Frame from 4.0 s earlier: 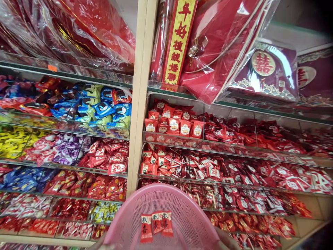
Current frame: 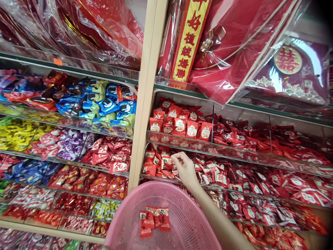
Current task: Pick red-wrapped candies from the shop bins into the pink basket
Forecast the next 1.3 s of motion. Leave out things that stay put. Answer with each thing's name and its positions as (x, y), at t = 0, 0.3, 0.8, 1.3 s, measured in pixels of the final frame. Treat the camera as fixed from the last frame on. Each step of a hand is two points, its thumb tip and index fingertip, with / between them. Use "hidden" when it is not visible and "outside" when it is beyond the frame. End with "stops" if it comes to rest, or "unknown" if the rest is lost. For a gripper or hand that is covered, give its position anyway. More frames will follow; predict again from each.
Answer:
red-wrapped candy with white label: (166, 162) (161, 206) (161, 208) (159, 213)
right hand: (173, 157)/(171, 161) (164, 193)/(167, 200) (163, 197)/(166, 205) (161, 208)/(156, 210)

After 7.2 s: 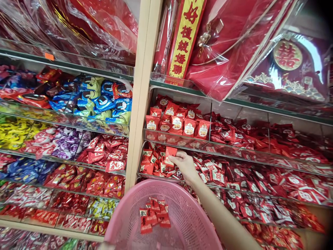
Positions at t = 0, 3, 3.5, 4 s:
red-wrapped candy with white label: (170, 156) hidden hidden (168, 210)
right hand: (168, 157)/(170, 155) (165, 167)/(161, 166) (161, 163)/(162, 164) (174, 168)/(169, 166)

